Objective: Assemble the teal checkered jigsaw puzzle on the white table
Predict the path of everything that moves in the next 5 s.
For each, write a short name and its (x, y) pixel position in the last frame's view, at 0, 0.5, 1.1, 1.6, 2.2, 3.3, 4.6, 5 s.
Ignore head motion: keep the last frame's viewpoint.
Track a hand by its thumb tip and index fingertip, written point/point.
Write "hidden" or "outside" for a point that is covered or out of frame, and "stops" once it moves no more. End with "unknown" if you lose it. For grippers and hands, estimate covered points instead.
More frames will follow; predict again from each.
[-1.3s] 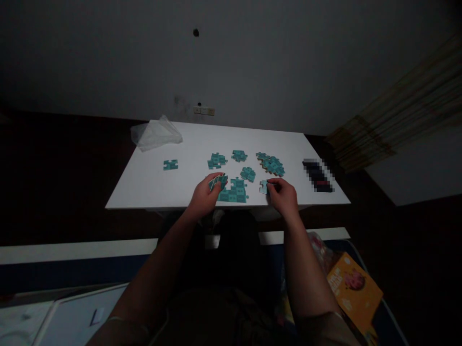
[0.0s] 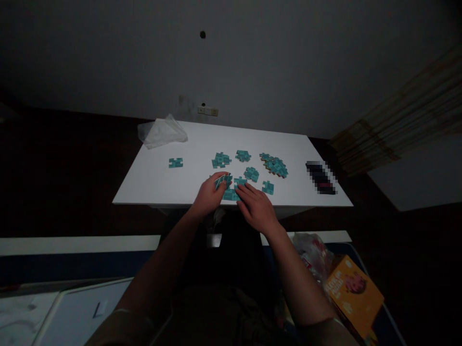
teal jigsaw piece: (176, 162) (176, 162) (176, 162) (176, 162) (176, 162) (176, 164) (252, 192) (250, 195)
handful of teal jigsaw pieces: (223, 180) (223, 180) (223, 184) (228, 187) (226, 189) (287, 184) stops
left hand: (228, 181)/(228, 176) (228, 182)/(231, 176) (232, 184)/(229, 181) (236, 188)/(233, 182) (223, 178)/(229, 180) (178, 170)/(175, 153) (248, 201)/(248, 188) (247, 199)/(248, 190)
right hand: (239, 202)/(231, 190) (239, 202)/(230, 193) (237, 186)/(236, 180) unknown

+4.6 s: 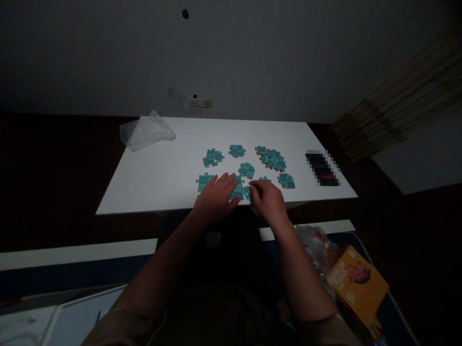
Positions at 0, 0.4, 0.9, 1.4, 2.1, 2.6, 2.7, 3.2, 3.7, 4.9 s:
teal jigsaw piece: (266, 180) (266, 180) (266, 180) (262, 186) (262, 187) (255, 193) (249, 196) (242, 196) (255, 189) (255, 189)
teal jigsaw piece: (248, 191) (245, 193) (236, 192) (231, 192) stops
assembled teal puzzle section: (220, 187) (220, 187) (220, 187) (200, 191) stops
handful of teal jigsaw pieces: (286, 180) (286, 180) (286, 180) (286, 180) (286, 180) (286, 180) (286, 180) (286, 180) (286, 180) (217, 206)
left hand: (243, 202)/(243, 188) (242, 200)/(243, 189) (227, 200)/(232, 189) (226, 210)/(229, 191) (225, 212)/(229, 195) (226, 215)/(234, 196) (226, 215)/(234, 196) (227, 215)/(235, 197) (227, 215)/(236, 196) (214, 203)/(223, 200)
right hand: (250, 187)/(245, 185) (249, 190)/(245, 190) (235, 211)/(229, 198) (260, 198)/(259, 183) (263, 202)/(264, 188) (259, 206)/(253, 199) (258, 207)/(250, 203) (248, 203)/(240, 195) (282, 185)/(289, 175) (221, 219)/(215, 199)

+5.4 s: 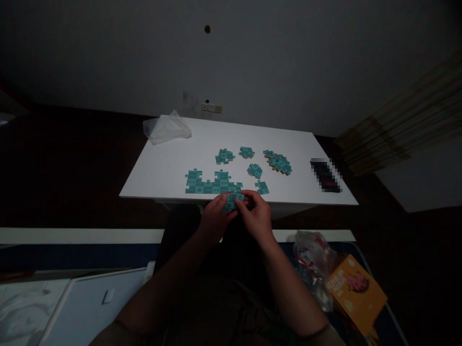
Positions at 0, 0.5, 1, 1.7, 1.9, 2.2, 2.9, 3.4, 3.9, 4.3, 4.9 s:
handful of teal jigsaw pieces: (232, 201) (227, 196) (212, 182) (213, 184) (213, 184) (214, 184) (213, 184) (211, 183) (213, 190) (216, 195) (223, 196)
teal jigsaw piece: hidden hidden (250, 187) (249, 185) (248, 184) (249, 184) (249, 185) (246, 186) (240, 186) (238, 187) (243, 189)
right hand: (236, 199)/(238, 194) (242, 194)/(244, 196) (252, 185)/(251, 183) (248, 185)/(247, 182) (247, 185)/(246, 182) (247, 185)/(247, 183) (248, 188)/(250, 179) (248, 187)/(250, 179) (241, 189)/(244, 180) (240, 187)/(242, 177) (237, 188)/(240, 185)

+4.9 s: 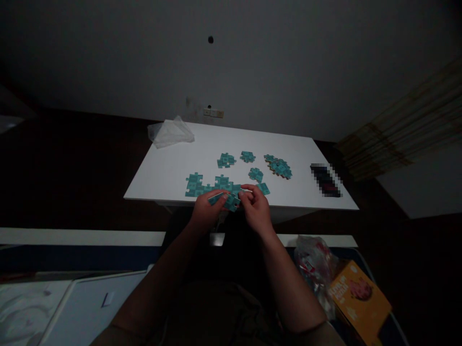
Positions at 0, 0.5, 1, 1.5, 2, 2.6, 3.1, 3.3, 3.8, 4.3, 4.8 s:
handful of teal jigsaw pieces: (224, 199) (224, 197) (225, 194) (230, 188) (230, 188) (229, 188) (230, 188) (230, 188) (229, 188) (230, 188) (226, 185)
left hand: (231, 195)/(228, 195) (219, 195)/(225, 194) (181, 188)/(184, 185) (182, 189)/(181, 191) (181, 190)/(180, 186) (183, 192)/(182, 189) (189, 202)/(190, 192) (190, 204)/(190, 192) (190, 204)/(190, 191) (191, 206)/(192, 192) (211, 208)/(211, 187)
right hand: (239, 191)/(241, 188) (219, 197)/(219, 197) (223, 193)/(226, 190) (228, 186)/(231, 183) (227, 188)/(230, 184) (227, 189)/(229, 184) (227, 189)/(229, 185) (227, 189)/(229, 185) (227, 190)/(229, 185) (227, 190)/(229, 185) (225, 187)/(225, 183)

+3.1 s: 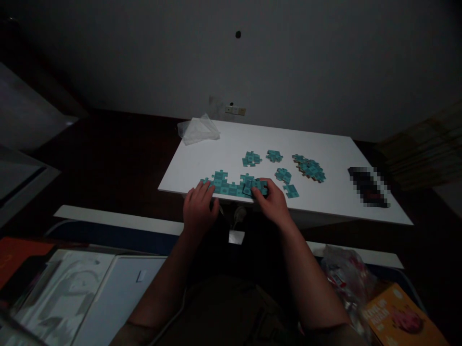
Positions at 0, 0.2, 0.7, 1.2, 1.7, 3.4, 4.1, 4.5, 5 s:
teal jigsaw piece: hidden hidden hidden hidden hidden (265, 188) (263, 191) (264, 190) (277, 185)
left hand: (215, 197)/(215, 187) (215, 199)/(215, 188) (216, 199)/(216, 187) (216, 201)/(218, 187) (235, 204)/(236, 184) unknown
right hand: (253, 188)/(254, 183) (253, 187)/(254, 183) (253, 188)/(254, 183) (253, 188)/(255, 183) (251, 185)/(251, 181) (260, 189)/(259, 186) (258, 195)/(261, 186) (259, 194)/(262, 187) (276, 189)/(277, 181)

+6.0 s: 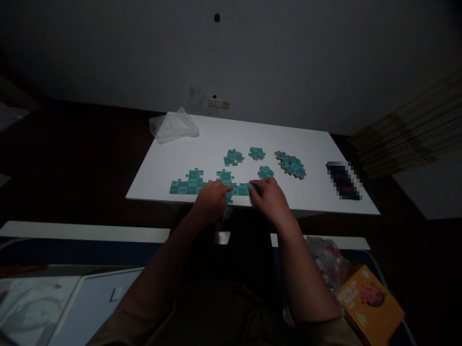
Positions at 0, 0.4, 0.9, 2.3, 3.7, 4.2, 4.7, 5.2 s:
teal jigsaw piece: hidden hidden (275, 187) (284, 190) (291, 191) stops
teal jigsaw piece: (228, 195) (227, 193) (220, 188) (214, 171) (175, 166) stops
small stack of teal jigsaw pieces: (266, 172) (266, 172) (266, 172) (266, 172) (249, 171) (244, 174) (241, 171) (234, 177)
left hand: (224, 192)/(232, 192) (223, 189)/(229, 187) (220, 184)/(222, 182) (210, 169)/(211, 165) (221, 178)/(224, 164) (241, 180)/(239, 175) (240, 176)/(236, 173) (236, 177)/(232, 177)
right hand: (250, 188)/(248, 184) (251, 189)/(247, 184) (285, 194)/(282, 189) (279, 191)/(277, 182) (247, 173)/(252, 161) (246, 171)/(247, 166) (249, 169)/(251, 163) (257, 174)/(255, 168)

